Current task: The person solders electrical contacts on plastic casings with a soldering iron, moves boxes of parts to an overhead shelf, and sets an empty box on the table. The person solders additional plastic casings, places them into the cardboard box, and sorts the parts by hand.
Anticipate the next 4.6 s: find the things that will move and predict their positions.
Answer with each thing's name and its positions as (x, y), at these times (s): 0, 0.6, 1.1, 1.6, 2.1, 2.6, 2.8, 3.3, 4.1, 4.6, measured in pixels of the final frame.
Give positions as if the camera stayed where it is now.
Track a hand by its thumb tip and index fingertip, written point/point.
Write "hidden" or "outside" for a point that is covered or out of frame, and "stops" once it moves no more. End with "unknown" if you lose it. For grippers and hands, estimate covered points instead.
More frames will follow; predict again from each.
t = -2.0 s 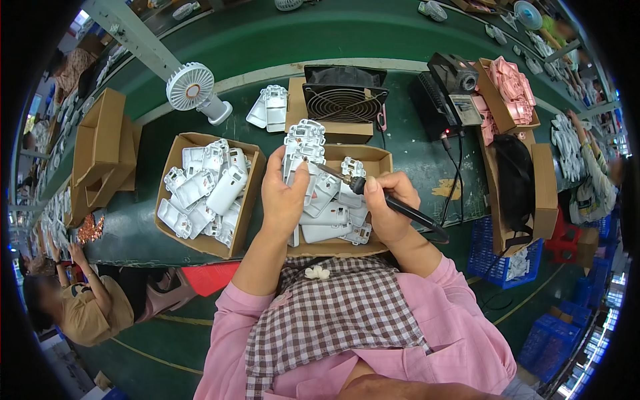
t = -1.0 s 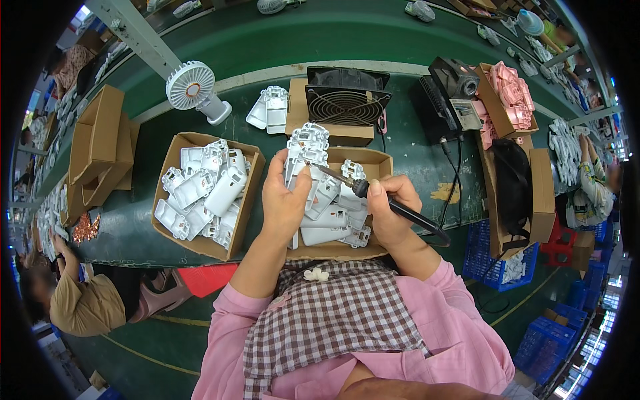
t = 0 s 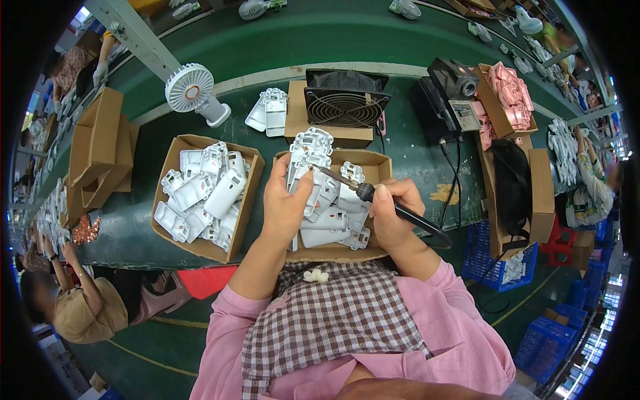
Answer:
bunch of white plastic casings: (310, 157) (305, 161) (304, 160) (304, 162) (304, 162) (308, 165) (308, 165) (308, 164) (305, 172) (306, 173)

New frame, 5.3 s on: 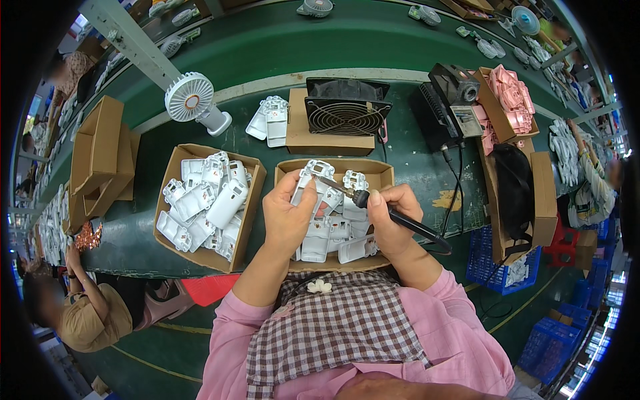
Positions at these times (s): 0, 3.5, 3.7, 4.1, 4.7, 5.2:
black-handled soldering iron: (376, 207) (399, 190) (403, 197) (402, 202) (490, 215) (459, 208)
cardboard box of white casings: (339, 215) (339, 215) (339, 215) (332, 213) (293, 47) (288, 30)
left hand: (313, 181)/(319, 175) outside (444, 377)/(457, 355) (288, 242)/(269, 238) (184, 95)/(187, 114) (268, 43)/(273, 48)
right hand: (368, 197)/(377, 200) (410, 179)/(410, 188) (414, 186)/(414, 193) (412, 192)/(413, 196) (505, 216)/(494, 220) (465, 202)/(465, 209)

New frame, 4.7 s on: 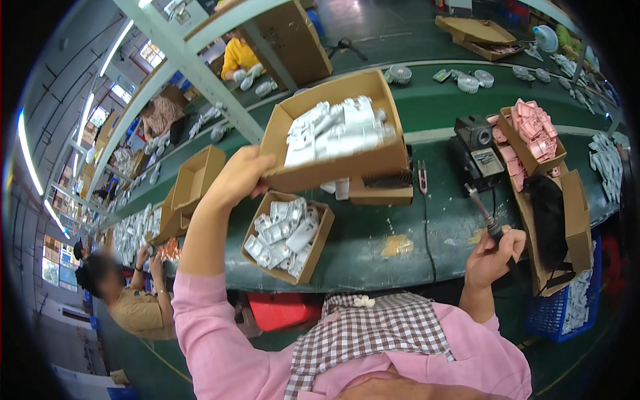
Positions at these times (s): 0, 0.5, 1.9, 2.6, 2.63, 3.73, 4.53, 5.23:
black-handled soldering iron: (496, 234) (478, 238) (450, 234) (419, 259) (416, 261) (401, 265) stops
cardboard box of white casings: (335, 132) (346, 106) (273, 148) stops
shallow brown cardboard box: (197, 178) (197, 178) (211, 203) (361, 272) stops
bunch of white plastic casings: hidden hidden hidden hidden hidden (274, 230) (268, 250) (265, 228)
left hand: (275, 159)/(277, 170) (333, 119)/(337, 123) (201, 260)/(198, 252) (300, 262)/(309, 256) (294, 260)/(304, 252) (273, 236)/(270, 224) (269, 260)/(267, 251) (275, 231)/(254, 219)
right hand: (508, 232)/(502, 239) (482, 231)/(484, 238) (460, 227)/(457, 235) (417, 262)/(424, 251) (410, 267)/(419, 255) (395, 266)/(403, 260) stops

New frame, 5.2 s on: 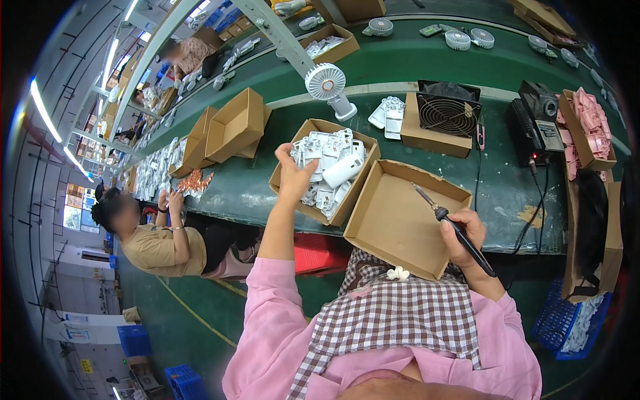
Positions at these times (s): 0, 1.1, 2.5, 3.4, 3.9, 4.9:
black-handled soldering iron: (450, 222) (471, 203) (458, 198) (462, 198) (460, 196) (467, 201)
shallow brown cardboard box: (407, 219) (419, 215) stops
bunch of white plastic casings: (304, 156) (296, 155) (397, 167) stops
left hand: (315, 160)/(292, 145) (301, 157)/(300, 142) (412, 179)/(396, 153) stops
right hand: (443, 223)/(453, 217) (467, 202)/(473, 199) (454, 189)/(462, 196) (461, 187)/(464, 195) (459, 183)/(464, 194) (467, 189)/(470, 199)

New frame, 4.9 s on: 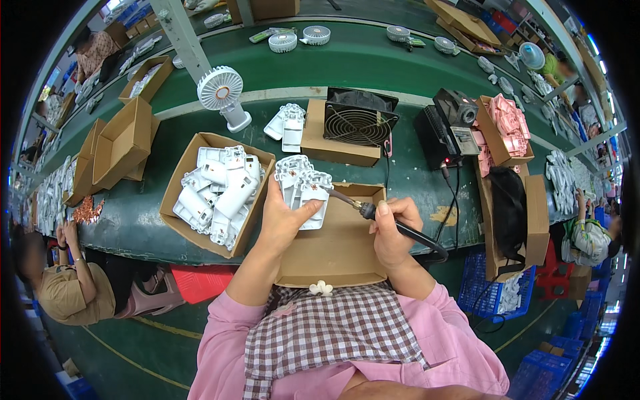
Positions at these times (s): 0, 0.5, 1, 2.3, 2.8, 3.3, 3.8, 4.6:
bunch of white plastic casings: (301, 185) (301, 186) (301, 187) (302, 187) (303, 188) (305, 189) (309, 188) (311, 195)
white plastic casing: hidden hidden hidden hidden hidden hidden (320, 224) (319, 255)
left hand: (319, 200)/(297, 171) (319, 201)/(297, 172) (322, 202)/(297, 171) (309, 196)/(291, 168) (310, 199)/(295, 172) (312, 200)/(298, 172) (308, 192)/(312, 180) (311, 196)/(312, 188)
right hand: (381, 205)/(385, 214) (374, 203)/(380, 214) (388, 207)/(391, 215) (368, 206)/(374, 215) (371, 206)/(377, 215) (369, 205)/(375, 214) (380, 212)/(385, 218) (366, 208)/(374, 215)

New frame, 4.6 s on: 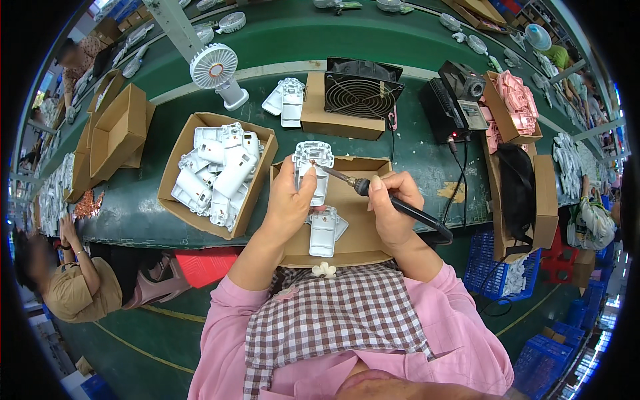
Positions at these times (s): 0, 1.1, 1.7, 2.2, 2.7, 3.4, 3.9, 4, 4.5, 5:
black-handled soldering iron: (376, 194) (376, 192) (389, 198) (391, 197) (387, 197) (376, 196) (378, 196) (379, 195) (376, 195) (387, 196)
white plastic casing: hidden hidden hidden (332, 187) (349, 195) stops
right hand: (371, 182)/(379, 189) (371, 179)/(379, 188) (390, 187)/(394, 191) (394, 188)/(397, 192) (390, 188)/(392, 192) (373, 184)/(378, 192) (374, 183)/(380, 191) (377, 182)/(383, 190) (373, 183)/(378, 189) (385, 182)/(390, 190)

